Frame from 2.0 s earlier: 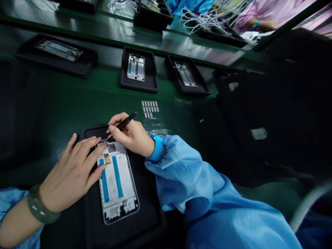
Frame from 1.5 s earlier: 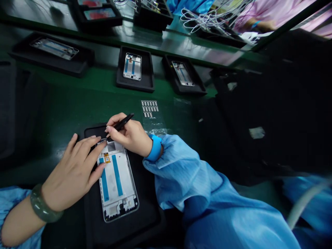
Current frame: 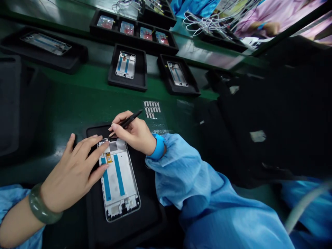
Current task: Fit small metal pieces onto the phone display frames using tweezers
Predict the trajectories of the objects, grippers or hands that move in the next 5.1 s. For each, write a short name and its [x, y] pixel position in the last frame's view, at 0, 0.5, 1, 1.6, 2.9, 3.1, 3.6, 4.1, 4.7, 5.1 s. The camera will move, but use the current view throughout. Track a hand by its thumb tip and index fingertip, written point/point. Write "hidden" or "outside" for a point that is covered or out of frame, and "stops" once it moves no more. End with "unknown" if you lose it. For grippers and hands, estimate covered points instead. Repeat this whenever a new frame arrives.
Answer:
black tweezers: [126, 122] [120, 128] [117, 128] [122, 126] [119, 123] [125, 103] [154, 65] [177, 105] [173, 107] [169, 110]
black tray with phone display frame: [122, 185] [122, 185] [122, 185] [122, 185] [117, 179] [102, 148] [111, 68] [72, 54] stops
black tray with phone display frame: [128, 67] [128, 67] [128, 67] [128, 67] [111, 60] [109, 53] [114, 104] [120, 174] [122, 182] [122, 182]
left hand: [106, 166]/[109, 145] [107, 168]/[109, 146] [107, 167]/[108, 145] [107, 167]/[107, 145] [107, 80]/[108, 78] [100, 75]/[100, 72] unknown
right hand: [111, 127]/[112, 126] [107, 133]/[107, 130] [104, 133]/[105, 131] [108, 129]/[110, 128] [125, 125]/[120, 121] [132, 105]/[127, 103] [147, 62]/[141, 76] [164, 102]/[167, 105] [162, 104]/[166, 108] [158, 106]/[161, 110]

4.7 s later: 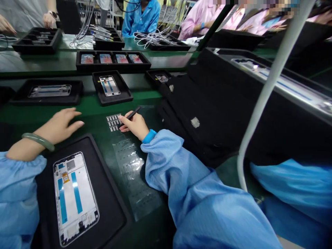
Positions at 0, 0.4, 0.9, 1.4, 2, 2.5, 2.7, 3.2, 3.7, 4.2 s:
black tweezers: [130, 116] [126, 120] [126, 116] [89, 133] [78, 144] [78, 146] [79, 146] [75, 147] [79, 140] [74, 146]
small metal piece: hidden hidden [111, 127] [73, 153] [63, 163] [65, 164] stops
left hand: [84, 124]/[80, 114] [113, 147]/[116, 138] [112, 146]/[114, 137] [78, 154]/[77, 156] [67, 193]/[64, 175] [67, 194]/[63, 175] [67, 194]/[63, 175] [65, 189]/[72, 168] [67, 188]/[70, 168] [67, 188]/[69, 165]
right hand: [119, 117]/[125, 119] [115, 119]/[121, 121] [117, 114]/[119, 117] [67, 144]/[75, 133] [58, 152]/[66, 149] [61, 154]/[65, 151] [61, 154]/[64, 150] [58, 157]/[61, 152] [61, 150]/[64, 144] [62, 154]/[60, 150]

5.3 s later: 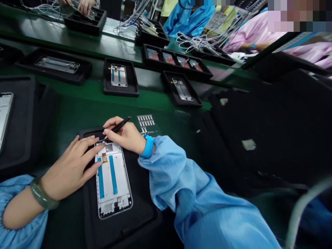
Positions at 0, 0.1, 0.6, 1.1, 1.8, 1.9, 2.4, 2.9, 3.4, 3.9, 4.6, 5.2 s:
black tweezers: [118, 127] [116, 128] [115, 128] [109, 134] [113, 129] [109, 134] [111, 123] [141, 96] [170, 97] [168, 119] [158, 120] [157, 119]
black tray with phone display frame: [117, 183] [117, 183] [117, 183] [117, 183] [117, 183] [117, 183] [112, 176] [109, 103] [94, 80] stops
black tray with phone display frame: [120, 77] [120, 77] [120, 77] [120, 77] [120, 77] [120, 77] [120, 77] [107, 65] [100, 120] [114, 172] [117, 184] [117, 184]
left hand: [99, 164]/[105, 145] [99, 164]/[105, 145] [99, 164]/[104, 146] [100, 164]/[104, 144] [102, 164]/[104, 145] [102, 163]/[104, 146] [107, 98]/[107, 90] [98, 74]/[95, 75] [84, 172]/[101, 162] [149, 222]/[142, 203] [143, 140]/[144, 134] [142, 140]/[143, 134]
right hand: [105, 132]/[104, 128] [104, 132]/[104, 128] [102, 133]/[101, 129] [100, 137]/[98, 132] [102, 132]/[100, 129] [101, 136]/[98, 133] [117, 125]/[112, 120] [143, 99]/[142, 99] [165, 89]/[155, 99] [154, 118]/[156, 120] [147, 118]/[148, 121] [147, 118]/[148, 120]

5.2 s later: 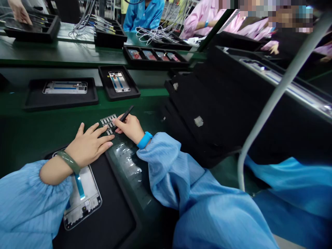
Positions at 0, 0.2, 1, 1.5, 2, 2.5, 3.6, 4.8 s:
black tweezers: [122, 118] [122, 118] [101, 123] [79, 132] [77, 133] [76, 134] [75, 138] [72, 148]
small metal piece: [109, 132] [109, 131] [82, 144] [59, 149] [60, 150] [60, 150] [58, 158] hidden
right hand: [112, 120]/[115, 121] [111, 120]/[114, 122] [82, 129]/[86, 128] [59, 138]/[67, 137] [58, 141]/[66, 140] [58, 141]/[65, 141] [58, 148]/[63, 143] [55, 160]/[60, 157]

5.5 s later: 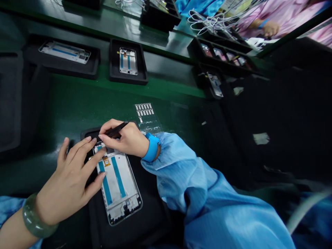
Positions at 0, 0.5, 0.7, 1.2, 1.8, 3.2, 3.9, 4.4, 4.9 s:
black tweezers: [115, 131] [115, 133] [111, 138] [116, 129] [119, 126] [120, 125] [130, 91] [165, 68] [162, 111]
black tray with phone display frame: [123, 188] [123, 188] [123, 188] [123, 188] [123, 188] [129, 193] [120, 136] [149, 47] [149, 47]
black tray with phone display frame: [128, 62] [128, 62] [128, 62] [128, 62] [128, 62] [128, 62] [95, 25] [106, 111] [115, 178]
left hand: [101, 173]/[106, 152] [100, 173]/[105, 151] [100, 172]/[104, 152] [100, 172]/[105, 152] [101, 172]/[106, 151] [105, 95]/[108, 84] [94, 55]/[82, 51] unknown
right hand: [101, 136]/[101, 135] [102, 136]/[100, 135] [102, 137]/[100, 137] [101, 135]/[102, 133] [102, 132]/[103, 132] [124, 127]/[121, 123] [131, 95]/[132, 95] [162, 61]/[153, 74] [150, 109]/[153, 112]

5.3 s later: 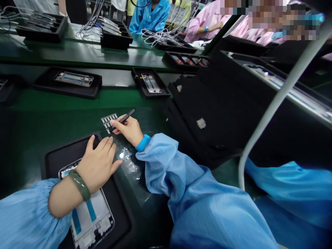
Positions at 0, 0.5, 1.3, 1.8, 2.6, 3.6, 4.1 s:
black tweezers: [123, 120] [124, 119] [123, 121] [126, 117] [100, 135] [79, 143] [79, 145]
small metal piece: [108, 131] hidden hidden [110, 127] [84, 158] [69, 164] [71, 164]
left hand: [121, 158]/[118, 144] [112, 137]/[109, 126] [109, 133]/[111, 132] [110, 134]/[110, 123] [83, 158]/[84, 161] [70, 190]/[68, 175] [68, 187]/[75, 171]
right hand: [111, 121]/[116, 123] [113, 119]/[116, 121] [112, 120]/[116, 122] [117, 113]/[119, 118] [80, 143]/[85, 139] [62, 154]/[70, 150] [63, 156]/[68, 153]

